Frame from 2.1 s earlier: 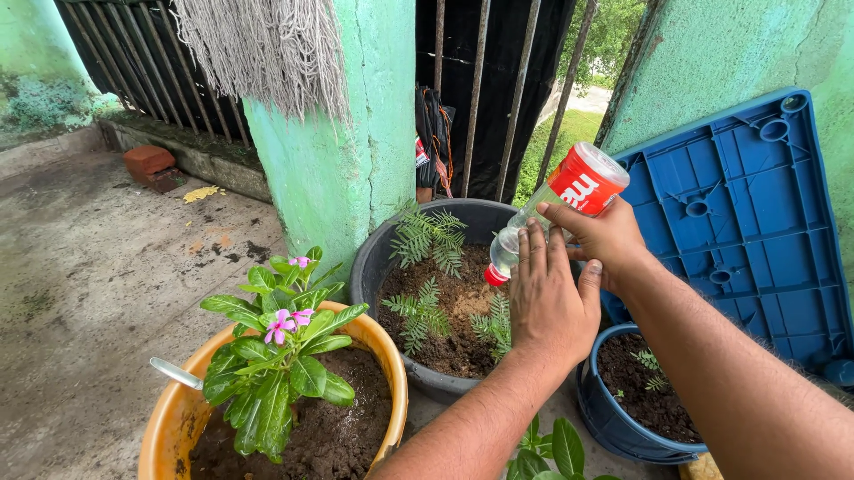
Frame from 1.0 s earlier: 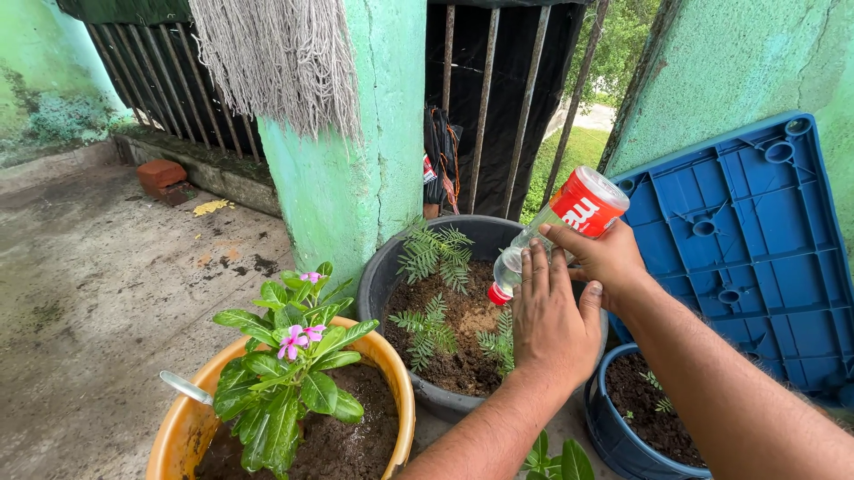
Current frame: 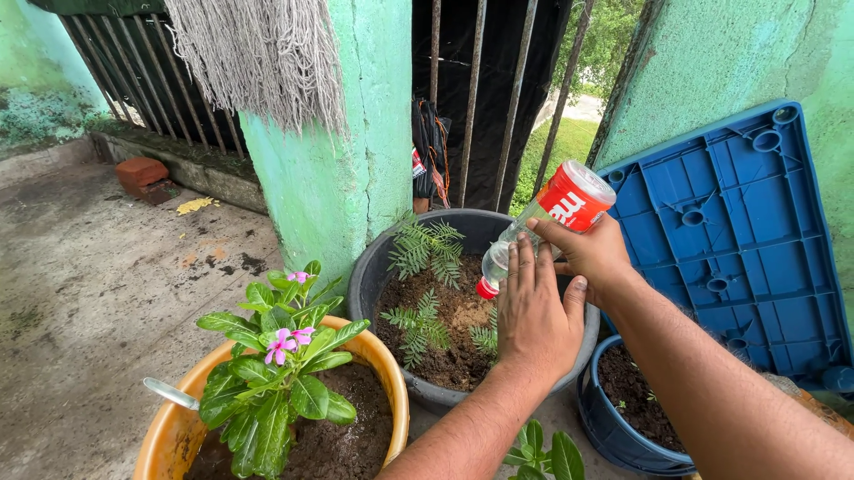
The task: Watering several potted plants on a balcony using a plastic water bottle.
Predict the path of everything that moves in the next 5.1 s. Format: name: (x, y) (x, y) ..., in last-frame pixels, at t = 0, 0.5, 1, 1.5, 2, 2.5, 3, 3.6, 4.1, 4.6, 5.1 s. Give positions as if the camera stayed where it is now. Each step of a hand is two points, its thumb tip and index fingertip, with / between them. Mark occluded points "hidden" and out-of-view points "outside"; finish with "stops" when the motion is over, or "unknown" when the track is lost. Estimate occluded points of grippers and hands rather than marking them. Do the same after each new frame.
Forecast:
clear plastic water bottle with red label and cap: (548, 223) (551, 223) (549, 222) (547, 232) (531, 233) (468, 226) (466, 219) (475, 223) (480, 221) (482, 225) (489, 219)
left hand: (581, 279)/(535, 237) (582, 279)/(538, 238) (579, 278)/(537, 237) (578, 288)/(535, 244) (561, 287)/(521, 247) (495, 279)/(460, 241) (467, 262)/(451, 227) (491, 303)/(466, 244) (499, 318)/(475, 248) (503, 319)/(478, 250) (508, 311)/(484, 239)
right hand: (535, 225)/(551, 217) (538, 226)/(552, 216) (536, 224)/(553, 215) (536, 233)/(549, 224) (520, 232)/(535, 230) (458, 227)/(474, 223) (460, 225)/(473, 215) (468, 231)/(483, 224) (475, 228)/(491, 222) (479, 229)/(494, 226) (486, 220)/(502, 216)

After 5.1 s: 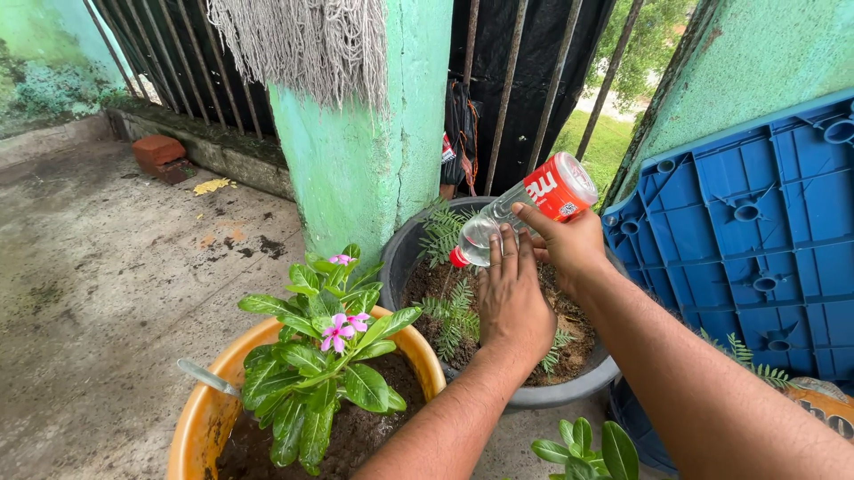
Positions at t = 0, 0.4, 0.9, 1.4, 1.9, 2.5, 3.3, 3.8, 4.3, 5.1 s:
clear plastic water bottle with red label and cap: (523, 207) (524, 186) (520, 156) (500, 149) (500, 147) (511, 139) (467, 143) (428, 135) (401, 152) (393, 167)
left hand: (540, 302)/(518, 226) (533, 271)/(518, 205) (526, 238)/(511, 171) (516, 220)/(495, 165) (517, 222)/(496, 164) (512, 200)/(503, 157) (497, 132)/(447, 73) (435, 110)/(390, 84) (396, 124)/(355, 111) (399, 158)/(356, 126)
right hand: (520, 208)/(535, 205) (521, 184)/(536, 182) (513, 156)/(528, 156) (495, 150)/(507, 149) (494, 149)/(508, 148) (505, 139)/(518, 137) (458, 148)/(472, 126) (435, 146)/(466, 144) (434, 146)/(404, 176) (417, 166)/(389, 187)

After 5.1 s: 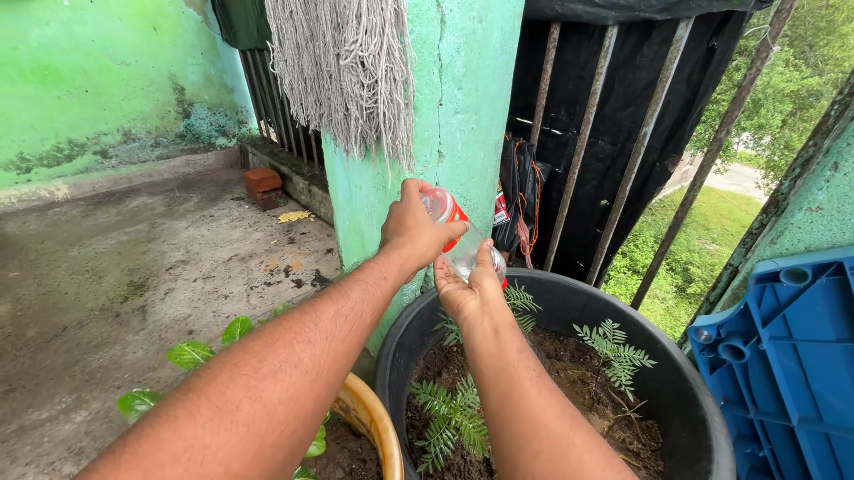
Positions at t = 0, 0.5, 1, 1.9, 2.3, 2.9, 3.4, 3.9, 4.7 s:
left hand: (465, 231)/(425, 190) (458, 230)/(422, 192) (457, 236)/(419, 195) (466, 233)/(424, 189) (462, 234)/(420, 189) (461, 238)/(421, 191) (468, 234)/(426, 185) (467, 233)/(427, 183) (488, 235)/(447, 182)
right hand: (491, 238)/(458, 254) (485, 238)/(458, 248) (487, 240)/(457, 252) (494, 238)/(467, 248) (491, 240)/(463, 251) (491, 243)/(464, 251) (498, 239)/(466, 245) (496, 235)/(456, 241) (511, 243)/(523, 269)

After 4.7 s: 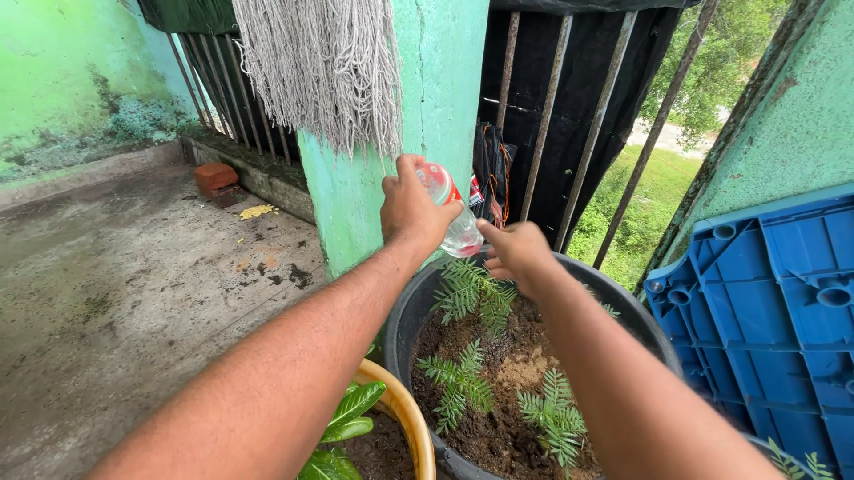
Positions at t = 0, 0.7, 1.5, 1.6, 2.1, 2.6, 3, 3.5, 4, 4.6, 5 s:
clear plastic water bottle with red label and cap: (451, 211) (636, 231) (733, 250) (733, 251) (746, 267) (742, 268) (743, 267) (723, 266) (712, 266) stops
left hand: (460, 209)/(417, 161) (614, 256)/(579, 210) (747, 352)/(706, 275) (740, 348)/(705, 277) (745, 362)/(713, 288) (740, 357)/(709, 285) (732, 356)/(708, 285) (711, 357)/(690, 283) (693, 354)/(681, 286) stops
right hand: (481, 215)/(493, 238) (616, 239)/(646, 216) (714, 252)/(754, 244) (713, 251)/(752, 246) (724, 261)/(761, 260) (724, 263)/(761, 265) (720, 264)/(753, 267) (702, 263)/(735, 265) (691, 264)/(726, 264) (684, 266)/(720, 266) (687, 266)/(717, 265)

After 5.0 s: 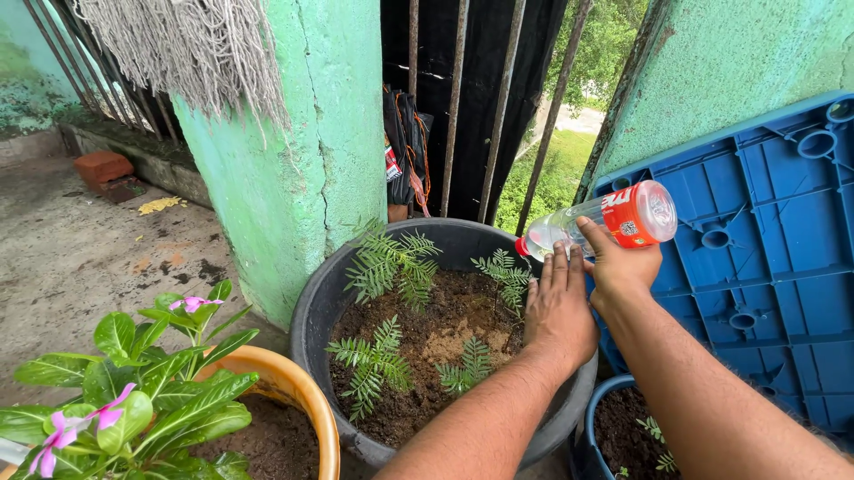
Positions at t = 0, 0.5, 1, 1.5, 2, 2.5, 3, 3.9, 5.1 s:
clear plastic water bottle with red label and cap: (596, 223) (594, 221) (596, 225) (596, 223) (593, 227) (588, 222) (583, 223) (571, 237) (615, 224)
left hand: (585, 303)/(573, 243) (584, 302)/(569, 239) (587, 305)/(572, 244) (589, 307)/(573, 244) (587, 309)/(571, 247) (581, 306)/(565, 243) (576, 307)/(560, 244) (538, 275)/(518, 223) (541, 261)/(564, 224)
right hand: (581, 222)/(608, 220) (578, 219)/(608, 215) (582, 225)/(613, 222) (581, 225)/(615, 220) (578, 227)/(611, 223) (574, 224)/(603, 218) (570, 224)/(602, 217) (557, 236)/(579, 230) (598, 235)/(615, 217)

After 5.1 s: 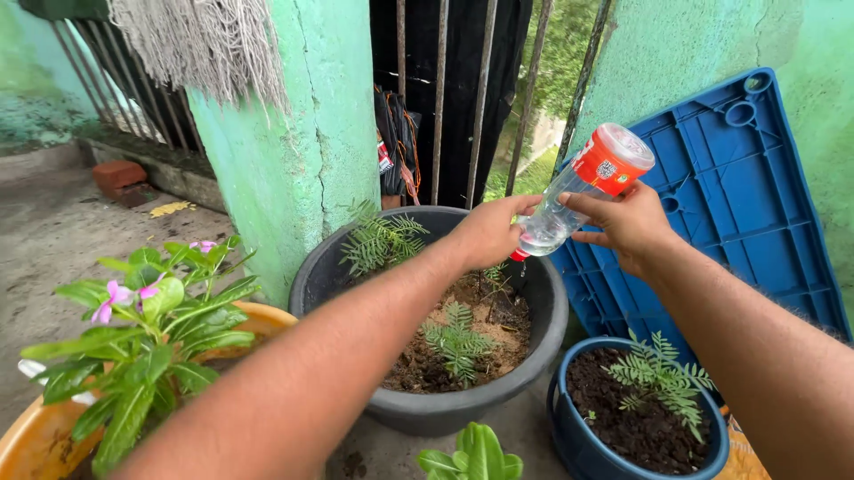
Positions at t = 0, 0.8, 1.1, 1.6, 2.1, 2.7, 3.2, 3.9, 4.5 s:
clear plastic water bottle with red label and cap: (580, 191) (564, 169) (566, 176) (565, 174) (563, 168) stops
left hand: (521, 229)/(539, 196) (510, 225)/(523, 184) (517, 231)/(530, 193) (514, 229)/(528, 192) (515, 226)/(527, 186) stops
right hand: (566, 199)/(581, 185) (545, 178)/(561, 167) (551, 185)/(565, 172) (547, 182)/(565, 169) (545, 177)/(563, 163) stops

